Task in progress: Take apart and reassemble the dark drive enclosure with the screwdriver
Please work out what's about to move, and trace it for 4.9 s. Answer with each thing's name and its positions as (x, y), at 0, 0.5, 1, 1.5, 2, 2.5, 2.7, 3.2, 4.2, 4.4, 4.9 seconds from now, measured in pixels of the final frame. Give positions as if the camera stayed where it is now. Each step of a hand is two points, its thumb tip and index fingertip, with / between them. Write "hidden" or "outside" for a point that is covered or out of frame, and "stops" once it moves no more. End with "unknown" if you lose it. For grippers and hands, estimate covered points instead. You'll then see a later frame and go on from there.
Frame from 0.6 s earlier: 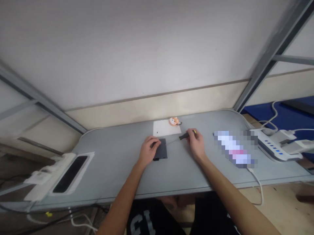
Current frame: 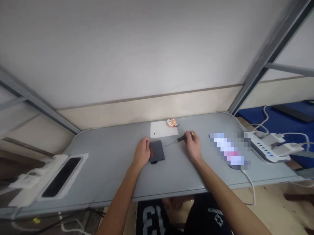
black and yellow screwdriver: (182, 138) (188, 136) (187, 136) (191, 135) (193, 144) (194, 144) (191, 146) (179, 150) (192, 142) (185, 145) (190, 143)
dark drive enclosure body with green circuit board: (156, 151) (165, 152) (164, 152) (165, 152) (169, 155) (174, 151) (173, 151) (170, 151) (165, 151) stops
dark gray enclosure cover with red lettering: (156, 151) (165, 151) (164, 150) (165, 151) (169, 153) (174, 149) (173, 149) (170, 149) (179, 147) (178, 147) (184, 146)
left hand: (148, 141)/(150, 144) (153, 143)/(156, 145) (159, 130)/(159, 132) (159, 147)/(163, 138) (164, 160)/(169, 144) (173, 159)/(173, 142) (173, 159)/(173, 143) (161, 152)/(170, 142) (157, 151)/(167, 144) (158, 151)/(168, 144) (156, 150)/(166, 143)
right hand: (187, 131)/(185, 135) (194, 130)/(192, 134) (192, 130)/(190, 134) (198, 130)/(196, 134) (196, 136)/(198, 140) (199, 137)/(200, 142) (194, 140)/(196, 145) (181, 147)/(181, 149) (196, 137)/(196, 142) (189, 140)/(189, 144) (192, 138)/(193, 143)

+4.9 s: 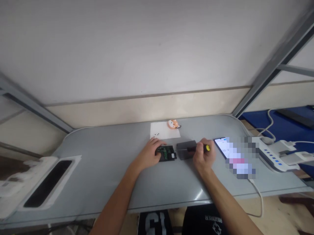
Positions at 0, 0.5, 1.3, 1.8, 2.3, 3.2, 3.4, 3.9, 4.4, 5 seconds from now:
black and yellow screwdriver: (195, 149) (187, 150) (177, 131) stops
left hand: (156, 153)/(167, 146) (170, 160)/(172, 151) (171, 158)/(170, 153) (169, 158)/(169, 152) (169, 158)/(170, 152) (168, 155)/(168, 149) (168, 154)/(168, 150) stops
right hand: (197, 143)/(199, 148) (187, 145)/(188, 148) (180, 122)/(176, 126) (181, 119)/(178, 126) (181, 119)/(179, 126) (178, 116)/(176, 122) (178, 120)/(178, 125) stops

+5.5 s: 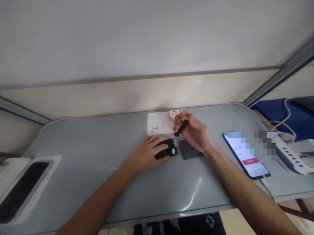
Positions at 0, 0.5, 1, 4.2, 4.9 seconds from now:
left hand: (169, 155)/(169, 150) (168, 154)/(169, 149) (169, 156)/(170, 150) (197, 212)/(195, 207) (168, 154)/(173, 142)

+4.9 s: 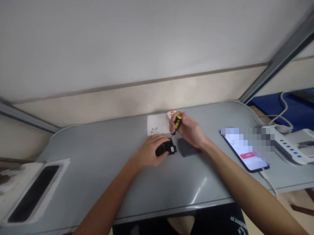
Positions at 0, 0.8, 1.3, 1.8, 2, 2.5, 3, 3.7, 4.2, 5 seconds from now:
left hand: (168, 153)/(172, 142) (168, 153)/(170, 148) stops
right hand: (182, 112)/(174, 122) (182, 113)/(176, 121) (183, 111)/(176, 120) (182, 112)/(176, 119) (180, 115)/(178, 121) (179, 115)/(178, 120) (180, 114)/(181, 119) (182, 112)/(175, 119) (181, 114)/(175, 121) (179, 114)/(173, 119)

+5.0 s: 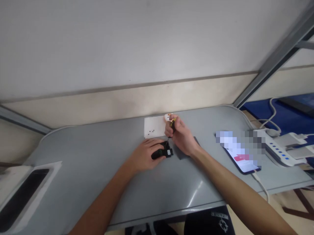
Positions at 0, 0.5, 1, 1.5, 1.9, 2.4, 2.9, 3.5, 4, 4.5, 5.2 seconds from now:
right hand: (175, 117)/(170, 121) (179, 118)/(171, 122) (179, 116)/(171, 122) (180, 115)/(173, 122) (179, 116)/(173, 125) (178, 118)/(172, 129) (177, 119)/(171, 129) (177, 120)/(171, 129) (178, 120)/(171, 129) (178, 119)/(172, 129) (180, 118)/(175, 130)

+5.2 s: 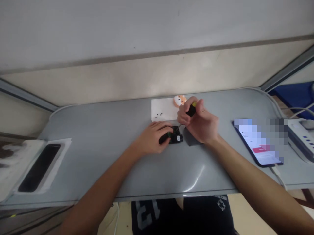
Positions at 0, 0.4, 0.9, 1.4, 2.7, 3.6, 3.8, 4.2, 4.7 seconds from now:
black and yellow screwdriver: (189, 114) (188, 114) (188, 116) (187, 117) (186, 118) (201, 107) (210, 100) (207, 103) (167, 115)
left hand: (169, 139)/(174, 135) (169, 138)/(174, 134) (168, 139)/(175, 133) (173, 142)/(176, 128) (173, 142)/(175, 130) (165, 125)/(166, 126) (170, 112)/(170, 114) (168, 114)/(167, 115) (158, 126)/(159, 128)
right hand: (199, 97)/(189, 112) (198, 99)/(188, 114) (198, 100)/(188, 115) (196, 104)/(185, 117) (195, 104)/(185, 117) (217, 87)/(202, 99) (232, 80)/(214, 93) (227, 83)/(212, 96) (171, 95)/(166, 111)

